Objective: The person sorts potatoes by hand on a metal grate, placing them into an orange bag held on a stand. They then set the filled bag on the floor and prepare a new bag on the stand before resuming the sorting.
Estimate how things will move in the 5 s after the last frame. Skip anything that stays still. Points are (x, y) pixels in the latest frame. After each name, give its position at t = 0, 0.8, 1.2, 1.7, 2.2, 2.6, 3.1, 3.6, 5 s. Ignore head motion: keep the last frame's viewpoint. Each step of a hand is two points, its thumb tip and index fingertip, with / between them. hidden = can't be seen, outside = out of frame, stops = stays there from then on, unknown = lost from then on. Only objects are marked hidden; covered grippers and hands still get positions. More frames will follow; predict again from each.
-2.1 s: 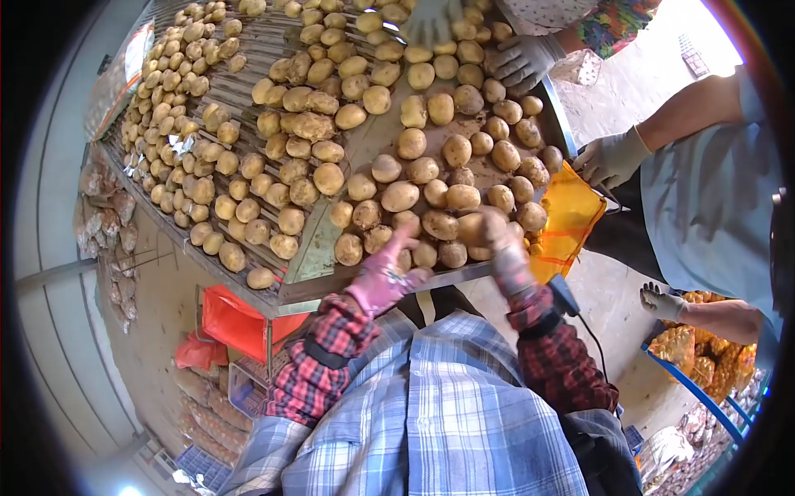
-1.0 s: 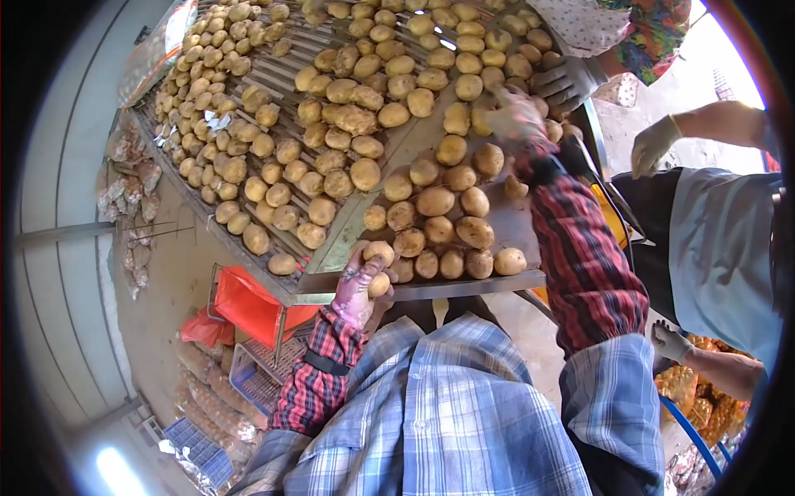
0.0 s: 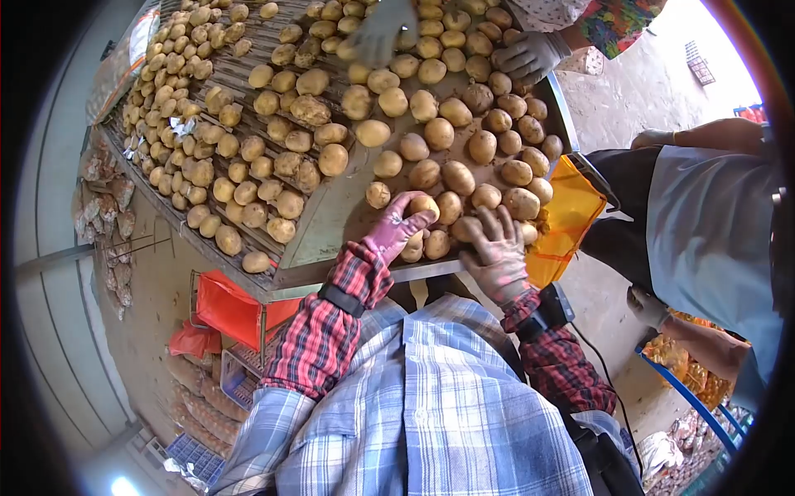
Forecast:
pair of smooth potatoes: (420, 221) (324, 252) (327, 257) (326, 322) (236, 368) hidden hidden hidden hidden
oval yellow potato: hidden (366, 192) (354, 192) (332, 283) hidden hidden hidden hidden hidden
left hand: (427, 214)/(426, 200) (304, 242)/(313, 227) (326, 260)/(320, 224) (302, 314)/(303, 289) (223, 366)/(230, 363) (245, 316)/(243, 303) (277, 168)/(258, 142) (342, 176)/(334, 144) (228, 107)/(222, 102)
right hand: (476, 250)/(479, 216) (478, 229)/(469, 210) (367, 228)/(351, 206) (330, 309)/(312, 285) (321, 380)/(317, 368) (348, 288)/(343, 265) (416, 262)/(414, 222) (562, 209)/(567, 196) (357, 120)/(327, 109)

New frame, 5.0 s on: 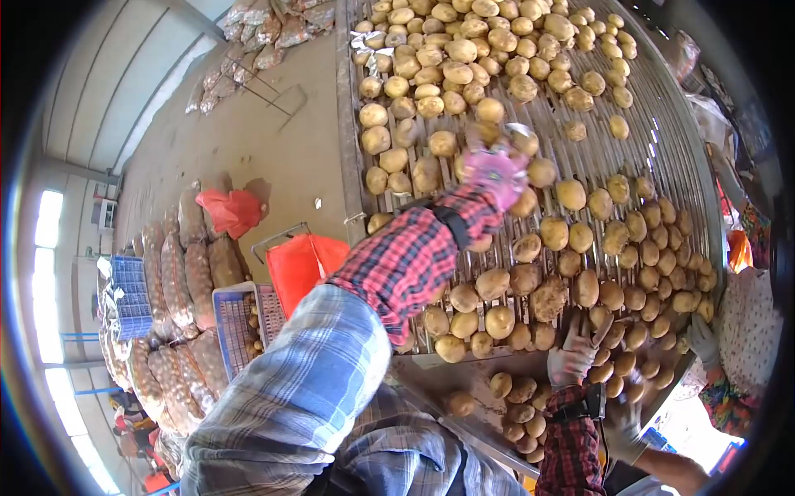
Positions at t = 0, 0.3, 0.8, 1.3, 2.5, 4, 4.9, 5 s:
large lumpy potato: (548, 299) (548, 299) (548, 299) (548, 299) hidden (368, 379) (365, 379) (375, 375)
left hand: (523, 181)/(518, 162) (475, 151)/(469, 144) (465, 128)/(446, 97) (568, 305)/(577, 268) (548, 378)/(568, 340) (362, 394)/(364, 363) (354, 384)/(361, 361) (362, 376)/(374, 356)
right hand: (578, 326)/(582, 314) (576, 329)/(581, 315) (571, 327)/(577, 310) (572, 342)/(595, 330) (528, 452)/(553, 437) (414, 381)/(405, 364) (394, 382)/(388, 359) (413, 377)/(408, 358)

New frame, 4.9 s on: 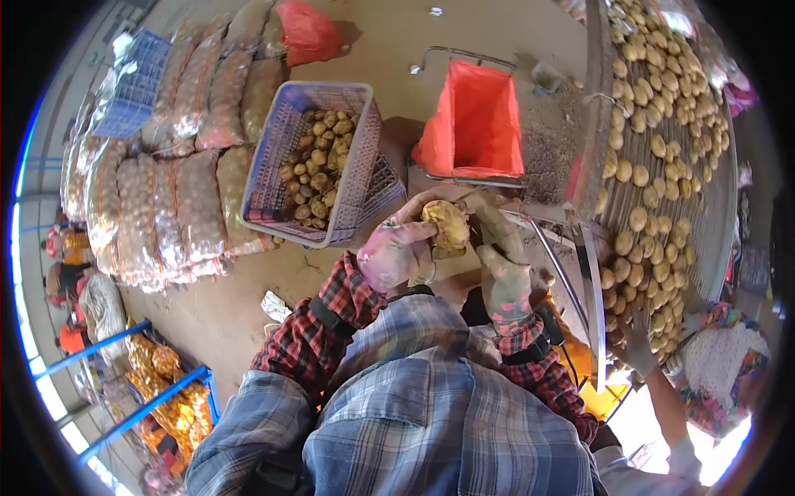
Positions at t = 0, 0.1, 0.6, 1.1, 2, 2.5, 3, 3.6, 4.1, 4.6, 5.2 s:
large lumpy potato: (445, 226) (462, 225) (573, 271) (627, 307) hidden hidden hidden hidden hidden hidden hidden
blemished potato: hidden hidden hidden hidden hidden hidden (634, 227) (634, 227) (655, 266) (573, 161) hidden
left hand: (436, 221)/(452, 193) (457, 212)/(475, 194) (598, 255)/(594, 265) (647, 295)/(641, 295) (600, 258)/(632, 262) (609, 271)/(637, 270) (635, 330)/(648, 317) (628, 185)/(645, 163) (645, 261)/(658, 255) (602, 161)/(589, 149) (644, 53)/(642, 40)
right hand: (481, 251)/(487, 212) (508, 256)/(508, 226) (590, 291)/(587, 273) (646, 311)/(643, 298) (614, 332)/(634, 325) (609, 348)/(625, 348) (611, 345)/(632, 338) (660, 253)/(671, 253) (666, 276)/(676, 270) (634, 266)/(645, 254) (688, 173)/(695, 170)

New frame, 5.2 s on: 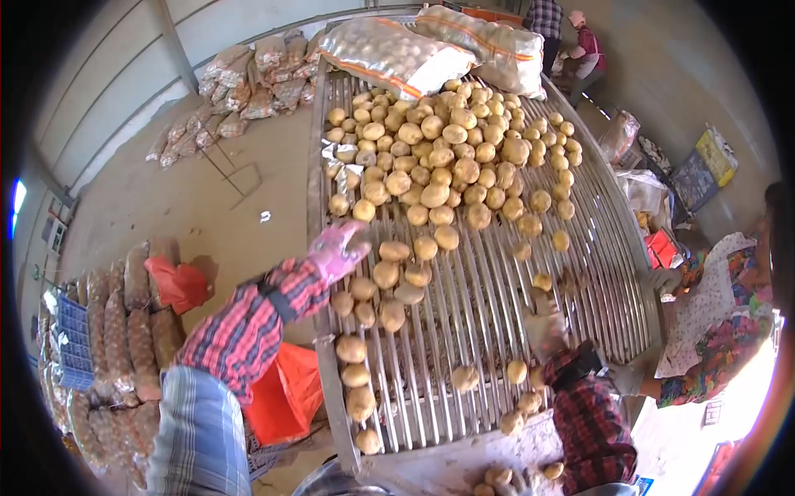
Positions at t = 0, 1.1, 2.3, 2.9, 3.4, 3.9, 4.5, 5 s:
left hand: (367, 249)/(364, 225) (442, 152)/(429, 135) (503, 418)/(525, 392) (479, 452)/(500, 426) (495, 449)/(521, 437) (499, 473)/(526, 455) outside (587, 471)/(602, 457)
right hand: (521, 309)/(531, 296) (471, 146)/(480, 131) (546, 470)/(573, 466) (475, 487)/(498, 461) outside outside/(535, 490) outside outside

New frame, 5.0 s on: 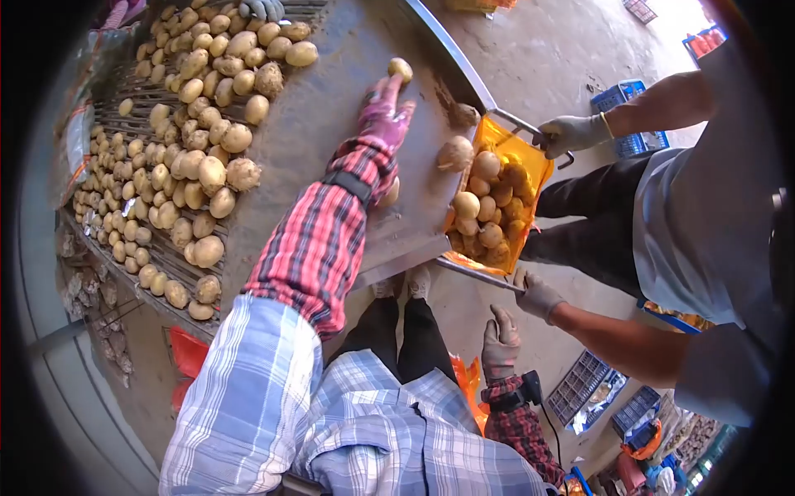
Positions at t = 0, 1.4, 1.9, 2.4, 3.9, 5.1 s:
orange mesh bag: (497, 198) (495, 191) (505, 192) (503, 188) (565, 263) hidden
left hand: (406, 100)/(396, 73) (451, 107)/(448, 77) (451, 98)/(448, 66) (452, 101)/(443, 72) (417, 130)/(417, 101) (502, 405)/(496, 403)
right hand: (491, 323)/(493, 307) (490, 264)/(495, 238) (434, 215)/(438, 212) (431, 199)/(428, 204) (589, 322)/(590, 335) (399, 120)/(380, 102)

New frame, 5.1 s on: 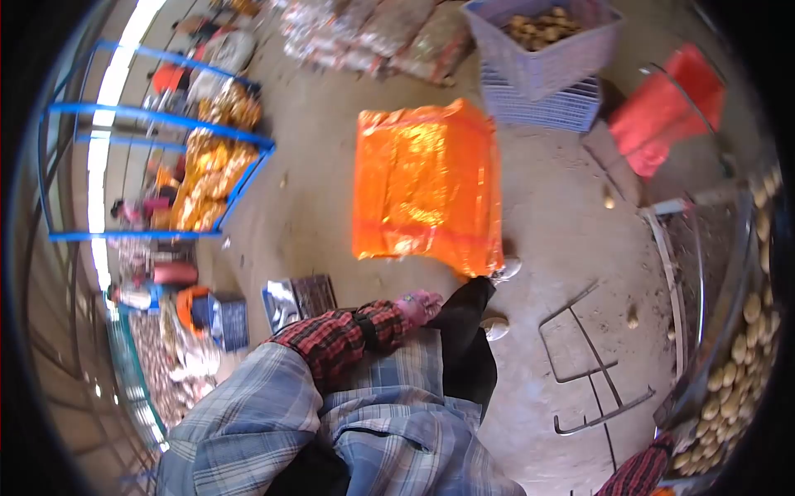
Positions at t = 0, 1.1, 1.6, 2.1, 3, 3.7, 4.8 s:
empty orange mesh bag: (427, 186) (427, 186) (427, 186) (418, 183) (433, 179) (483, 209) (472, 313)
left hand: (437, 308)/(440, 300) (370, 209)/(368, 207) (363, 258)/(370, 259) (366, 248)/(374, 243) (424, 222)/(429, 210) (460, 260)/(476, 217) (432, 257)/(464, 224)
right hand: (686, 422)/(700, 422) (688, 397)/(701, 401) (693, 388)/(707, 389) (507, 267)/(522, 258) (486, 234)/(486, 238) (473, 239)/(478, 237) (496, 360)/(500, 344)

